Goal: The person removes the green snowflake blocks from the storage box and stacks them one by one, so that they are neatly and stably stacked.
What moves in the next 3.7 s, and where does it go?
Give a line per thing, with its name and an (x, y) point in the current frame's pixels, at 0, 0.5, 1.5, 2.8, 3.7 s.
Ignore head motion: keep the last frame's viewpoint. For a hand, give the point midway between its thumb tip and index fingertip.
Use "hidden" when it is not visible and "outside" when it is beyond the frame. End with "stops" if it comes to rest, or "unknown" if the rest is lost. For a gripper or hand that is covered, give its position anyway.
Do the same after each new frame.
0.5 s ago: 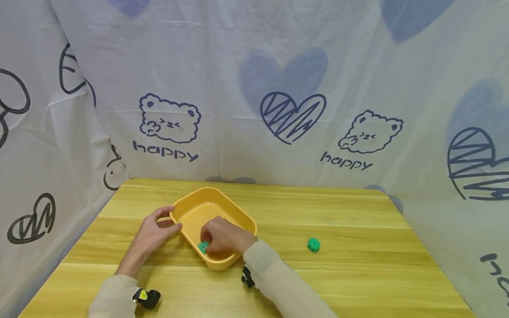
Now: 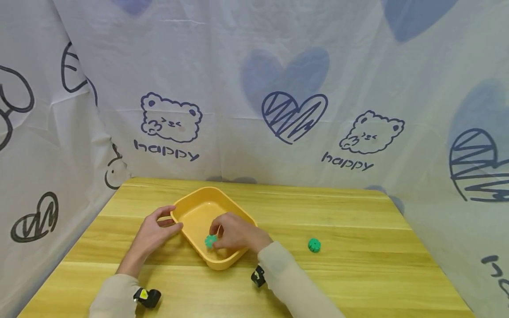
green snowflake block: (211, 240) (226, 232) (274, 229) (315, 237) (315, 243)
right hand: (213, 237) (228, 229) (273, 226) (311, 235) (311, 239)

